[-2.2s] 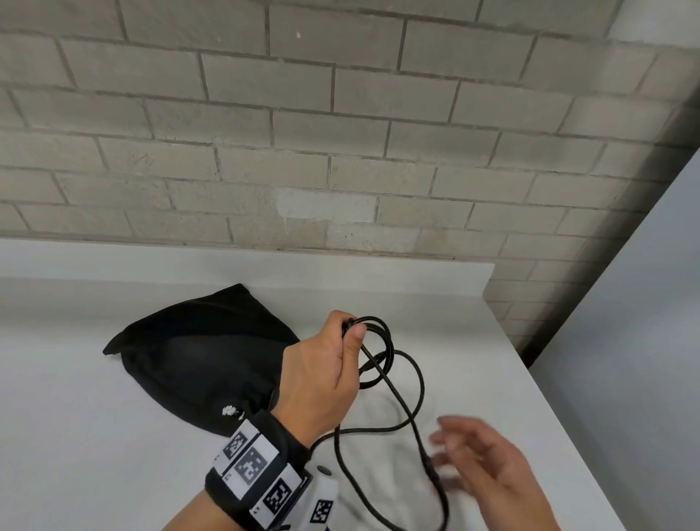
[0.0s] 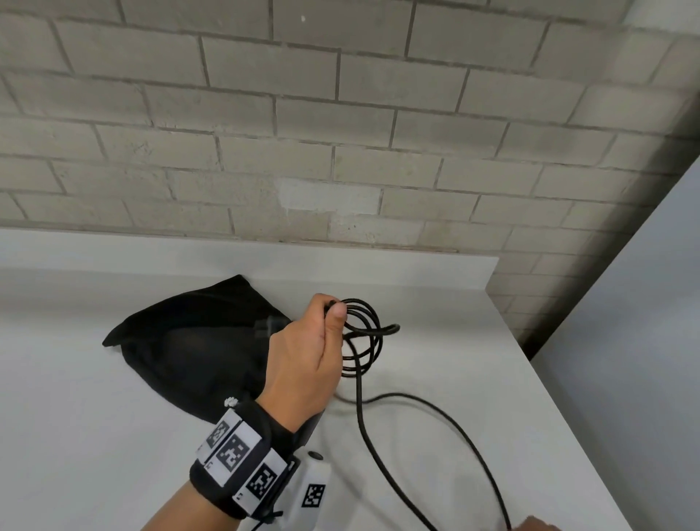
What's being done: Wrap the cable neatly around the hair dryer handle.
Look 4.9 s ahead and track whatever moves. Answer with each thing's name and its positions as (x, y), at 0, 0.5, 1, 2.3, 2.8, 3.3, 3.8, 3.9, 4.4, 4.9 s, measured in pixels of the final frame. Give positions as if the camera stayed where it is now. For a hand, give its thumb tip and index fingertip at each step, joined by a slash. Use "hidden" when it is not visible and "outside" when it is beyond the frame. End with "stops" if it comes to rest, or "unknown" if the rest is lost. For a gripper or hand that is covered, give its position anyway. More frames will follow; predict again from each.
black hair dryer with power cord: (359, 348) (358, 348) (348, 353) (352, 339) (374, 362) (364, 360) (367, 350) (368, 350) (357, 337) (375, 359)
left hand: (337, 307)/(344, 319) (341, 309)/(344, 324) (325, 302)/(332, 322) (333, 309)/(336, 319) (372, 342)/(359, 347) (347, 324)/(351, 340) (345, 323)/(351, 331) (347, 322)/(353, 339) (337, 316)/(342, 332) (348, 319)/(355, 325)

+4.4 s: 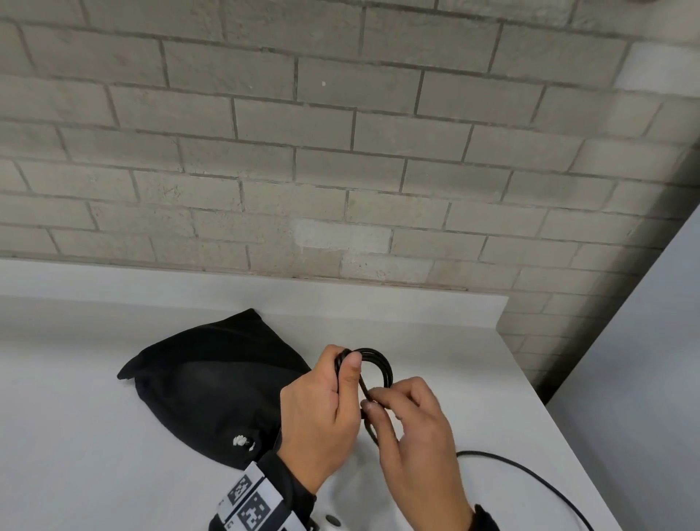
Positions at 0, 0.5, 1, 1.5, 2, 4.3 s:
black hair dryer with power cord: (371, 378) (389, 402) (392, 398) (362, 392) (375, 394) (355, 387)
left hand: (352, 358)/(356, 373) (363, 361)/(369, 366) (372, 363)/(374, 377) (334, 343)/(340, 363) (354, 351)/(358, 364) (331, 340)/(340, 359)
right hand: (368, 403)/(362, 401) (440, 368)/(421, 397) (364, 451)/(356, 429) (473, 514)/outside (433, 479)/(421, 478) outside/(417, 488)

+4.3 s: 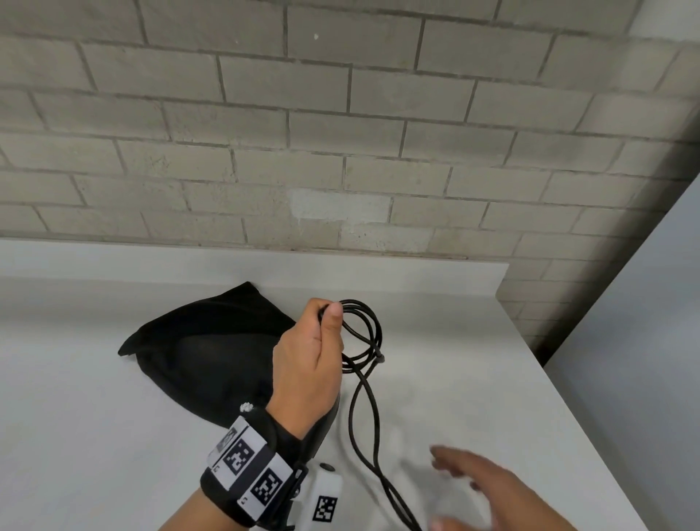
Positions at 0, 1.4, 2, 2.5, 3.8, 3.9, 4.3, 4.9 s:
black hair dryer with power cord: (360, 353) (356, 342) (377, 344) (382, 352) (374, 350) (373, 350) (383, 351) (394, 360)
left hand: (335, 307)/(344, 326) (332, 313)/(339, 321) (386, 337)/(362, 333) (371, 333)/(360, 352) (363, 324)/(366, 333) (361, 323)/(364, 332) (367, 327)/(363, 340) (376, 328)/(372, 333)
right hand: (425, 488)/(422, 447) (391, 395)/(391, 394) (387, 291)/(376, 290) (384, 308)/(382, 304) (372, 374)/(389, 355) (370, 374)/(372, 363) (380, 373)/(379, 376) (444, 369)/(433, 385)

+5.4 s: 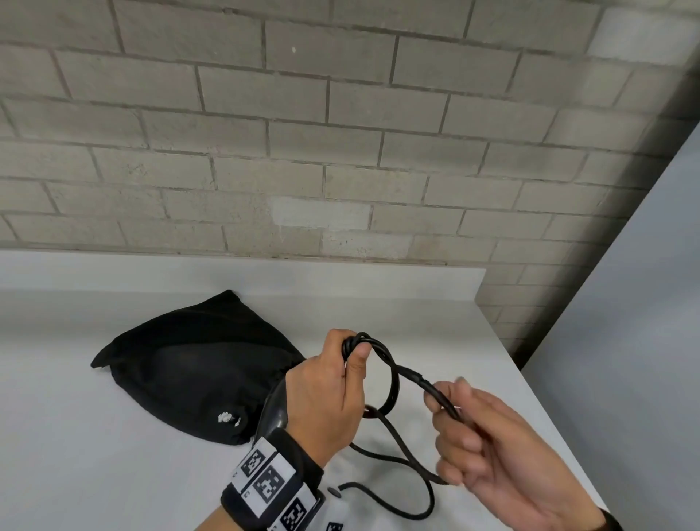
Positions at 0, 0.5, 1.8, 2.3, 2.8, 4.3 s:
black hair dryer with power cord: (381, 377) (363, 366) (359, 361) (312, 352) (335, 354) (314, 338)
left hand: (358, 340)/(358, 347) (345, 330)/(349, 319) (343, 325)/(339, 326) (285, 299)/(289, 301) (312, 311)/(312, 311) (286, 302)/(289, 300)
right hand: (456, 397)/(430, 413) (345, 458)/(348, 457) (397, 476)/(380, 436) unknown

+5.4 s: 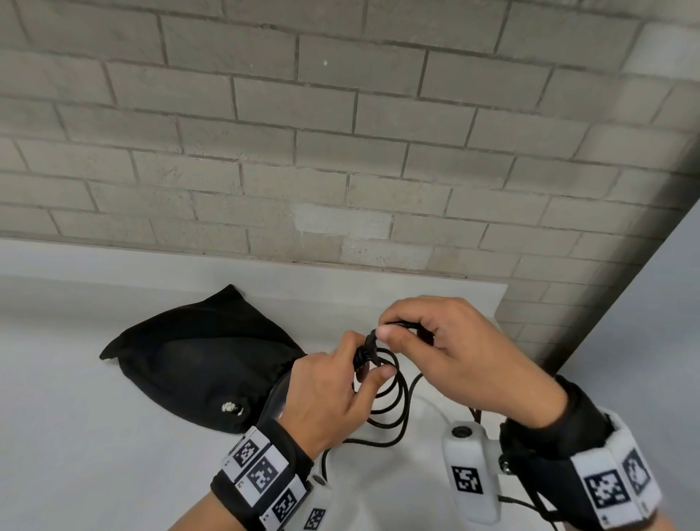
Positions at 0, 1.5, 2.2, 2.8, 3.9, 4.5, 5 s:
black hair dryer with power cord: (384, 383) (372, 361) (366, 357) (367, 367) (358, 360) (371, 363) (368, 366)
left hand: (391, 359)/(364, 354) (355, 338)/(364, 337) (350, 331)/(370, 336) (344, 332)/(347, 334) (336, 325)/(337, 321) (351, 322)/(356, 329) (348, 324)/(352, 327)
right hand: (379, 326)/(380, 347) (382, 369)/(374, 361) (367, 373)/(361, 379) (389, 365)/(369, 393) (415, 449)/(407, 433) (435, 453)/(447, 478) (475, 420)/(446, 429)

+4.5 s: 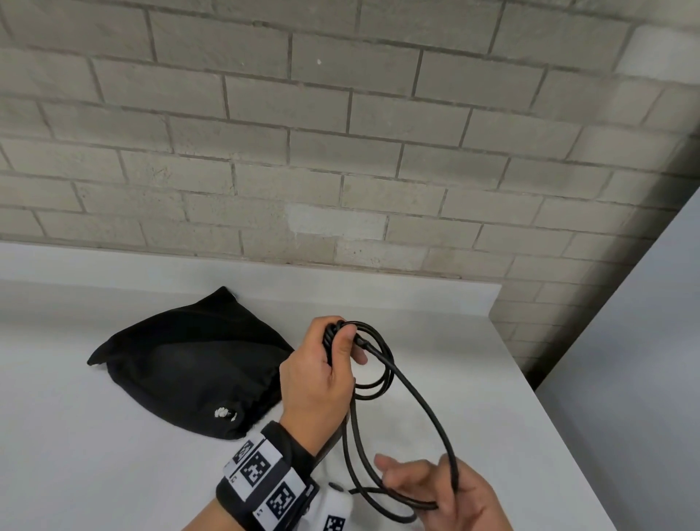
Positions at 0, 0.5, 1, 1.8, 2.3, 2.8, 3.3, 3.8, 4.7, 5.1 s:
black hair dryer with power cord: (367, 368) (364, 370) (370, 370) (336, 359) (352, 362) (348, 364) (365, 368) (353, 359) stops
left hand: (347, 326)/(352, 333) (344, 328)/(348, 331) (353, 331)/(346, 328) (321, 308)/(321, 311) (344, 327)/(341, 326) (334, 323)/(331, 318) (353, 330)/(346, 326) (339, 323)/(337, 319) (343, 329)/(340, 325) (340, 329)/(339, 321)
right hand: (434, 459)/(445, 484) (473, 424)/(444, 433) (401, 412)/(408, 386) (477, 515)/(444, 517) (354, 403)/(351, 388) unknown

